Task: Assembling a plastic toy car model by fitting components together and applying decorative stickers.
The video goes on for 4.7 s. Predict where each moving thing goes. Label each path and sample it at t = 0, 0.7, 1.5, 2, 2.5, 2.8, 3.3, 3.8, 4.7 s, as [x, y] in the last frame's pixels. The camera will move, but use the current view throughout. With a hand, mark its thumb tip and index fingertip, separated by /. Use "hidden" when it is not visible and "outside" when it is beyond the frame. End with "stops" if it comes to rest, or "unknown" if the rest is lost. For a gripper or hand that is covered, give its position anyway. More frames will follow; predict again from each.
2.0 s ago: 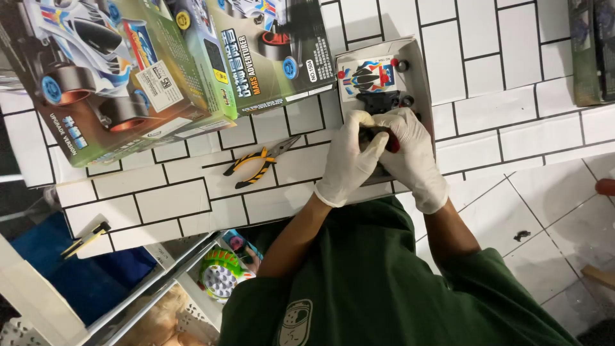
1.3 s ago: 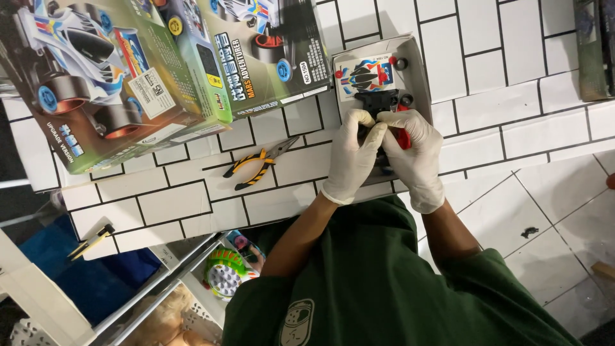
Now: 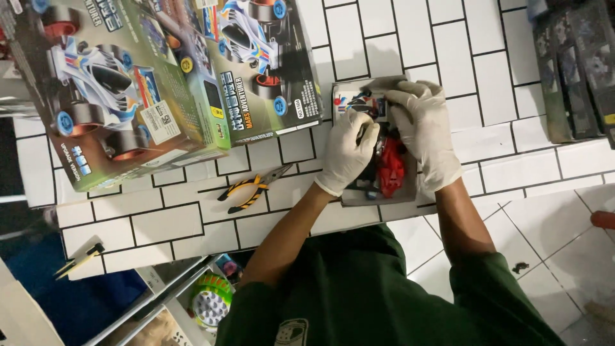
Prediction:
gray cardboard tray with red car parts: [376, 142] [389, 91] stops
black toy car chassis: [369, 163] [369, 163] [369, 163] [369, 163] [369, 163] [384, 107] [381, 93] [380, 88] [381, 85]
left hand: [377, 122]/[370, 128] [380, 86]/[368, 44] [375, 83]/[368, 80] [380, 83]/[372, 81] [372, 87]/[374, 81] [365, 86]/[371, 80] [382, 90]/[381, 60] [397, 93]/[384, 61] [378, 79]/[376, 57]
right hand: [396, 109]/[387, 95] [369, 80]/[379, 65] [381, 77]/[381, 67] [385, 76]/[383, 70] [414, 60]/[400, 42] [384, 88]/[386, 65] [389, 74]/[396, 52] [397, 76]/[387, 60] [413, 66]/[395, 50]

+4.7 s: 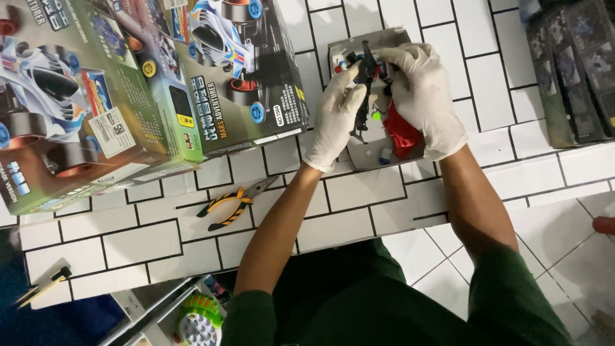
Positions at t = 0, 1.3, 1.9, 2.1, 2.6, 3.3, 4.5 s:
gray cardboard tray with red car parts: [378, 100] [378, 100] [378, 100] [378, 100] [376, 106] [373, 124] [380, 126]
black toy car chassis: [364, 91] [367, 89] [373, 91] [381, 86] [367, 111] [363, 132] [363, 132]
left hand: [363, 86]/[360, 63] [364, 88]/[366, 76] [363, 95]/[363, 73] [366, 95]/[365, 71] [336, 108]/[340, 68] [347, 113]/[328, 79] [354, 114]/[343, 88]
right hand: [399, 72]/[379, 55] [394, 75]/[384, 74] [383, 79]/[381, 44] [396, 66]/[397, 48] [387, 77]/[382, 47] [406, 69]/[401, 63] [415, 58]/[399, 42]

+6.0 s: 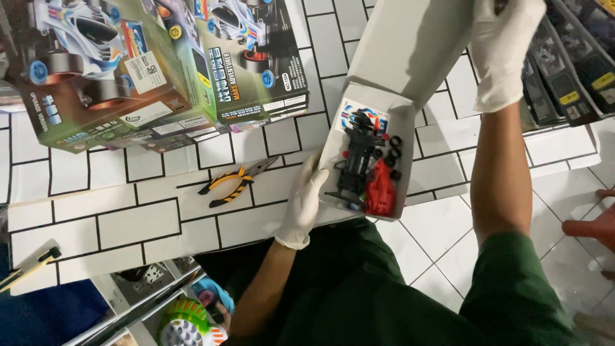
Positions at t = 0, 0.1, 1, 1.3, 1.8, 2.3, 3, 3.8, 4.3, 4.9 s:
gray cardboard tray with red car parts: [366, 151] [366, 140] [361, 116] [364, 120] [365, 120] hidden hidden hidden hidden hidden
printed toy car box lid: hidden hidden [361, 100] [362, 107] [362, 107] [366, 101] [362, 107] [259, 31] [256, 13] [266, 39]
left hand: [326, 167]/[329, 144] [325, 157]/[328, 133] [331, 155]/[325, 106] [334, 152]/[331, 114] [325, 157]/[329, 117] [354, 162]/[370, 130] [361, 164]/[355, 121] [290, 120]/[269, 83] [267, 116]/[262, 79] [309, 144]/[306, 117]

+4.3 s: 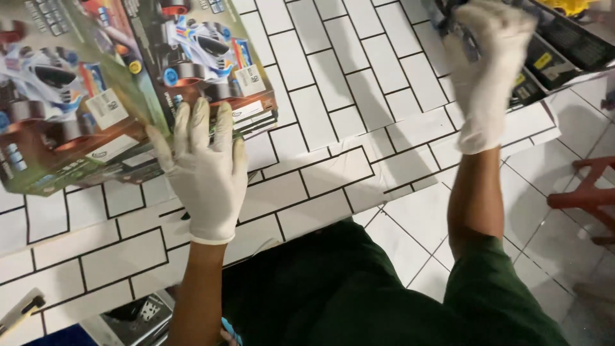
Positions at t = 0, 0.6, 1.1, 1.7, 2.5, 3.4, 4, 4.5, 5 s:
printed toy car box lid: [204, 46] [217, 95] stops
gray cardboard tray for yellow car: hidden [564, 39] [348, 124] [331, 139] stops
yellow toy car body shell: [567, 6] [567, 6] [567, 6] [325, 143] [324, 151] [331, 150] [332, 148] [331, 147] [323, 97]
black toy car chassis with motor: hidden hidden [336, 131] [320, 148] [315, 156] [322, 152] [324, 143] [325, 142] [312, 102]
left hand: [237, 137]/[226, 103] [280, 158]/[272, 133] [338, 148]/[305, 125] [316, 160]/[305, 145] [323, 148]/[314, 131] [335, 148]/[319, 123] [337, 143]/[322, 121] [335, 142]/[320, 122] [331, 105]/[296, 76]
right hand: [450, 39]/[462, 13] [595, 77]/[597, 81] [350, 192]/[349, 184] [346, 169]/[337, 145] [340, 179]/[341, 161] [325, 119]/[324, 120] [329, 108]/[331, 120] [330, 112]/[334, 111] [336, 113]/[340, 119]

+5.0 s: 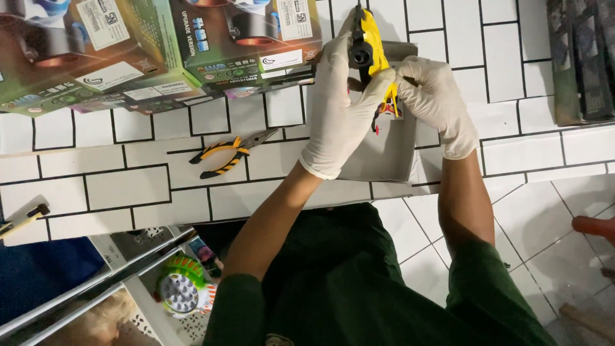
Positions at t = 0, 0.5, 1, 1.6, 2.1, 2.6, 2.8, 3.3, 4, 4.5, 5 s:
yellow toy car body shell: [378, 56] [376, 57] [368, 54] [370, 37] [366, 39] [369, 44] [371, 47] [367, 55] [363, 60] [369, 57] [382, 70]
black toy car chassis with motor: [364, 60] [364, 62] [358, 60] [360, 49] [358, 51] [364, 58] [367, 59] [361, 63] [354, 66] [357, 60] [355, 61]
left hand: [387, 71]/[355, 22] [382, 74]/[360, 35] [377, 65]/[346, 23] [385, 50]/[344, 7] [380, 55]/[349, 23] [369, 57]/[349, 27] [368, 58]/[343, 26] [369, 61]/[359, 40] [367, 59]/[359, 40] [372, 64]/[362, 35] [353, 62]/[353, 34]
right hand: [388, 80]/[390, 87] [375, 96]/[374, 87] [391, 93]/[384, 81] [390, 92]/[391, 92] [392, 97]/[394, 81] [389, 73]/[401, 66] [399, 64]/[402, 64] [406, 73]/[406, 64] [393, 98]/[386, 97] [364, 105]/[379, 47] [380, 111]/[391, 55]

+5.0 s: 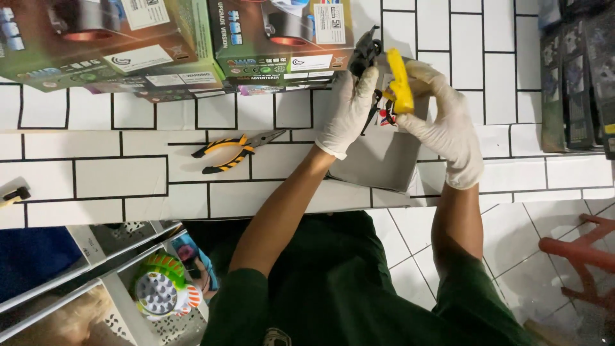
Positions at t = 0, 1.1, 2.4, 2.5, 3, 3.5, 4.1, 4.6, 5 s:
yellow toy car body shell: [399, 83] [395, 105] [397, 127] stops
black toy car chassis with motor: [366, 72] [381, 93] [384, 99] [385, 100] [401, 109] [388, 110] [379, 124] [377, 134] [375, 134]
small black toy wheel: hidden hidden hidden hidden hidden [441, 81] [417, 88] hidden hidden
left hand: [363, 73]/[367, 46] [377, 71]/[392, 64] [373, 76]/[377, 65] [381, 79]/[381, 69] [391, 88]/[389, 74] [390, 91]/[386, 79] [380, 94]/[386, 87] [406, 100]/[387, 100] [394, 90]/[389, 88]
right hand: [393, 122]/[407, 70] [384, 93]/[384, 87] [402, 77]/[409, 70] [405, 78]/[413, 74] [439, 70]/[429, 80] [425, 70]/[424, 71] [398, 95]/[404, 85] [393, 96]/[391, 97] [418, 90]/[418, 67]

